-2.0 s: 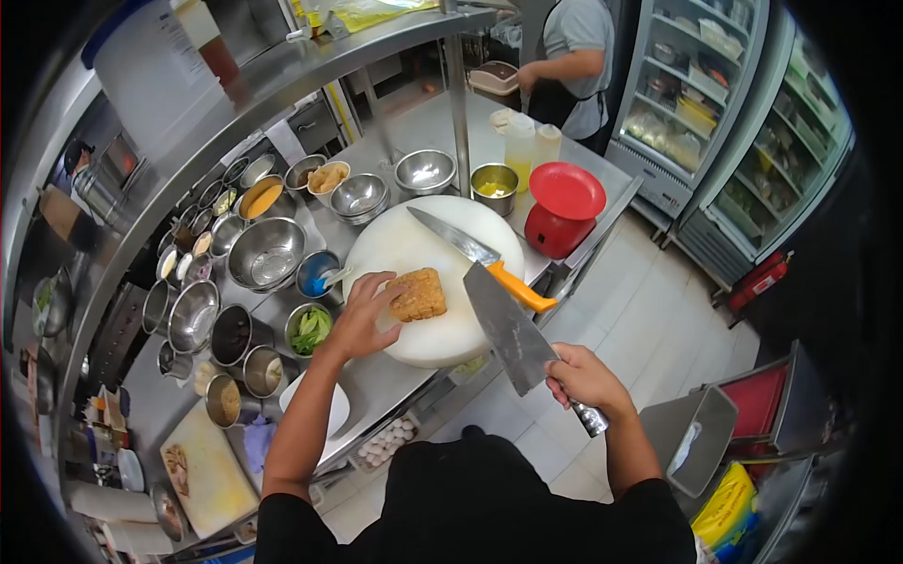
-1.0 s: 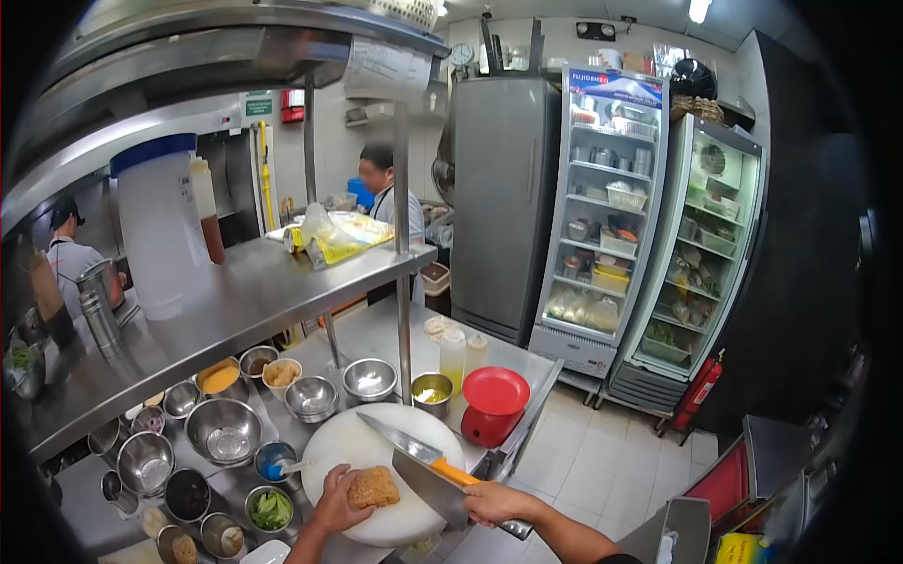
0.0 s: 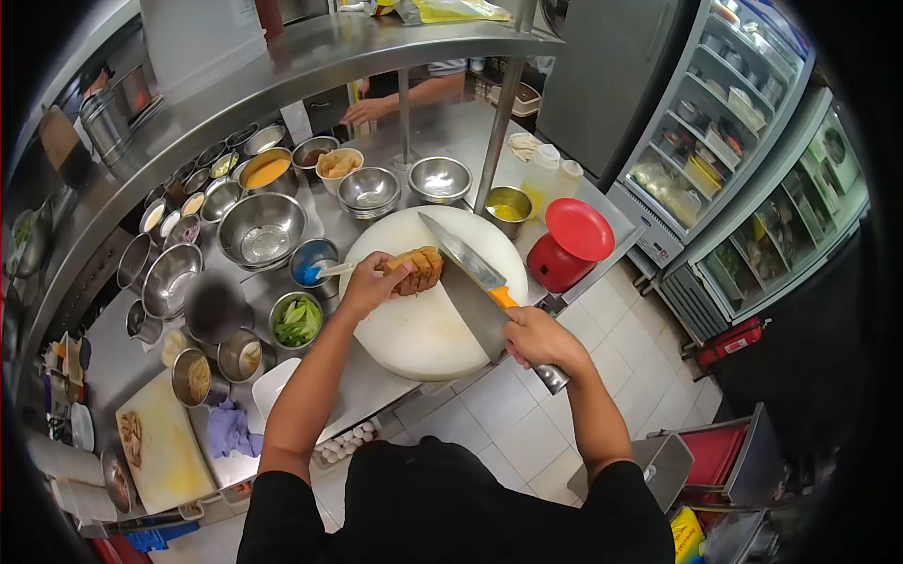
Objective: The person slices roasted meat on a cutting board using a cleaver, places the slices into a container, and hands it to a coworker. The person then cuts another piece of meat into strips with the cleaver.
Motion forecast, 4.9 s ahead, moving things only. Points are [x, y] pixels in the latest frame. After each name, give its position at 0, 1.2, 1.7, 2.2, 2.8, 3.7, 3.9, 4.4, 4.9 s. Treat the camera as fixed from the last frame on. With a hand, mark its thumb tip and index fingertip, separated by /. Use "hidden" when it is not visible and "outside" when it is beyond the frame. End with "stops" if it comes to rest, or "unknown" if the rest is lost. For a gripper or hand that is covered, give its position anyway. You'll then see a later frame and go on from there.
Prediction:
steel cleaver: [480, 313] [199, 454] hidden hidden [180, 435] [165, 487] stops
slab of roasted pork belly: [415, 271] [151, 476] hidden hidden [170, 468] [166, 479] [168, 479] stops
left hand: [411, 268]/[399, 266] [153, 385]/[135, 358] unknown
right hand: [510, 332]/[512, 345] [220, 453]/[233, 453] unknown

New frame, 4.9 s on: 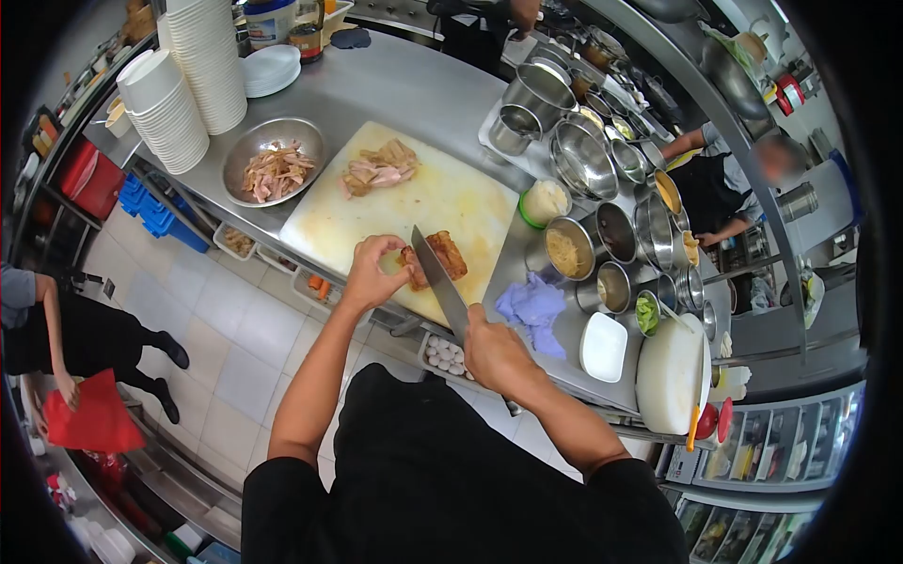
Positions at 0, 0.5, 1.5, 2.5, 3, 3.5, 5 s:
steel cleaver: [444, 289] [437, 281] [475, 265] [443, 269] [462, 270] [465, 270] [507, 272]
slab of roasted pork belly: [433, 261] [431, 259] [429, 262] [434, 259] [427, 263] [428, 262] [458, 249]
left hand: [408, 269]/[398, 244] [412, 267]/[402, 250] [424, 257]/[401, 230] [419, 258]/[413, 244] [424, 253]/[413, 231] [426, 254]/[411, 228] [443, 282]/[427, 225]
right hand: [473, 344]/[478, 326] [472, 323]/[472, 310] [496, 304]/[505, 300] [469, 308]/[472, 297] [487, 313]/[494, 306] [494, 315]/[495, 303] [531, 302]/[535, 298]

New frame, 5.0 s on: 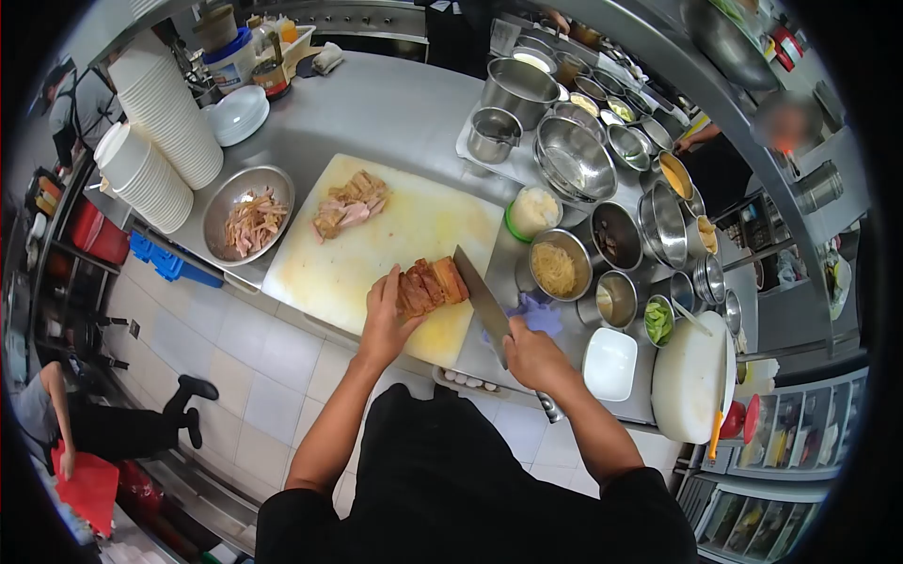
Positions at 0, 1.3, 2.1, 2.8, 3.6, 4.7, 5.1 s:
steel cleaver: [484, 306] [570, 313] [497, 327] [426, 324] [412, 315] [400, 325] [400, 311]
strip of roasted pork belly: hidden [410, 279] [388, 287] [380, 307] [378, 308] [383, 301] [372, 308]
left hand: [421, 319]/[395, 265] [532, 339]/[517, 291] [396, 303]/[395, 277] [384, 323]/[381, 299] [385, 318]/[383, 299] [376, 322]/[372, 304] [378, 322]/[369, 299]
right hand: [511, 336]/[518, 330] [587, 348]/[585, 344] [520, 364]/[519, 359] [462, 353]/[469, 344] [452, 340]/[454, 330] [443, 360]/[445, 347] [430, 344]/[443, 334]

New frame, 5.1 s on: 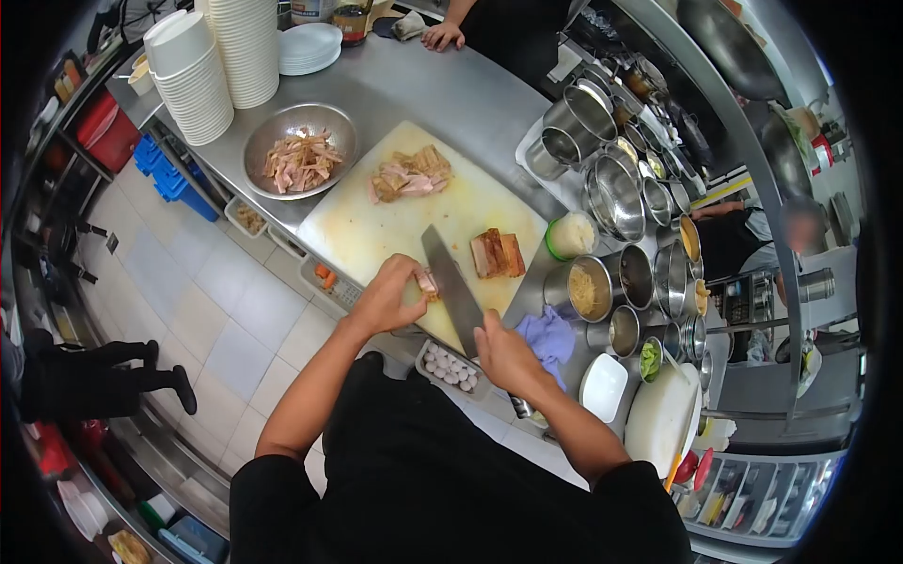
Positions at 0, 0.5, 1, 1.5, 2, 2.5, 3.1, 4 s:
steel cleaver: [454, 293] [489, 302] [467, 286] [508, 305] [463, 286] [553, 321] [537, 329] [511, 321]
strip of roasted pork belly: [426, 283] [445, 280] [441, 281] [448, 276] [408, 245] [400, 246] stops
strip of roasted pork belly: [481, 255] [481, 255] [481, 255] [481, 255] [481, 255] [473, 254] [452, 248] [456, 298]
left hand: [425, 299]/[422, 274] [449, 290]/[444, 262] [447, 287]/[443, 267] [459, 295]/[448, 253] [421, 259]/[413, 218] [485, 263]/[459, 239] [449, 261]/[447, 242] [451, 316]/[447, 283]
right hand: [478, 332]/[490, 325] [518, 334]/[527, 328] [500, 325]/[503, 317] [530, 341]/[537, 335] [492, 322]/[497, 315] [560, 360]/[563, 360] [550, 366]/[554, 366] [536, 351]/[542, 348]

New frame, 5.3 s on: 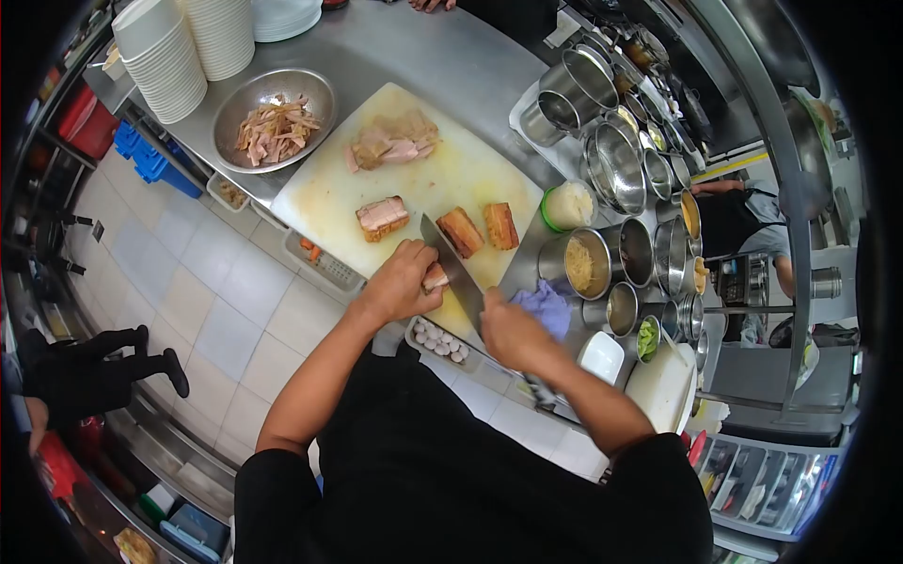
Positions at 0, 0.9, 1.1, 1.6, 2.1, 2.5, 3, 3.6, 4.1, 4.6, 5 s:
steel cleaver: [457, 279] [462, 303] [445, 282] [501, 282] [490, 307] [479, 301] [455, 277] [495, 324] [452, 249] [453, 255] [448, 259]
strip of roasted pork belly: [435, 276] [440, 274] [438, 273] [445, 275] [440, 279] [438, 279] [434, 280] [442, 273] [387, 198] [382, 210] [378, 209]
left hand: [434, 287]/[432, 262] [425, 294]/[422, 270] [423, 292]/[420, 270] [447, 298]/[437, 254] [441, 292]/[436, 262] [441, 288]/[436, 262] [437, 293]/[435, 261] [450, 289]/[444, 248] [406, 215]/[386, 171] [394, 239]/[371, 181] [386, 240]/[360, 186]
right hand: [493, 324]/[496, 312] [495, 341]/[503, 332] [482, 327]/[486, 318] [514, 328]/[524, 323] [517, 341]/[527, 335] [509, 336]/[517, 330] [483, 327]/[489, 320] [523, 357]/[530, 348] [482, 287]/[488, 281] [487, 289]/[489, 279] [490, 300]/[484, 286]

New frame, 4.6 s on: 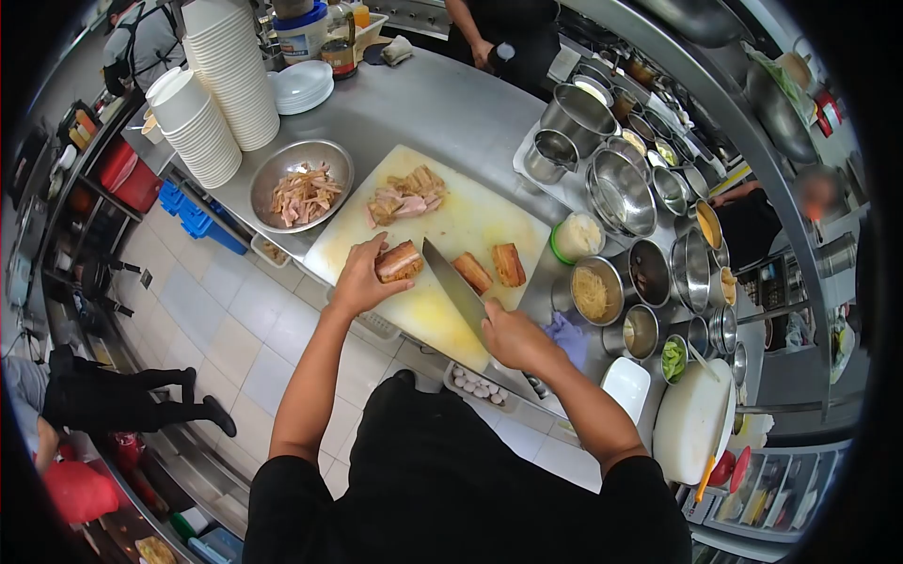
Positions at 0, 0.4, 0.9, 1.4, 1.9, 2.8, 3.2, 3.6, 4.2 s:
steel cleaver: [457, 293] [453, 298] [550, 312] [529, 331] [510, 338] [481, 307] [478, 306] [484, 332] [460, 303]
strip of roasted pork belly: [471, 272] [471, 272] [479, 279] [465, 285] [464, 307] [460, 309] [458, 309] [460, 307] [464, 302]
left hand: [408, 284]/[385, 235] [401, 285]/[376, 240] [494, 295]/[473, 252] [474, 307]/[451, 263] [458, 324]/[460, 292] [459, 318]/[456, 294] [456, 322]/[452, 292] [449, 324]/[446, 295] [447, 322]/[441, 303]
right hand: [489, 321]/[493, 313] [492, 331]/[490, 320] [566, 348]/[574, 343] [550, 365]/[557, 365] [537, 370]/[545, 365] [516, 347]/[517, 339] [503, 341]/[513, 336] [512, 362]/[523, 357] [488, 349]/[492, 339]

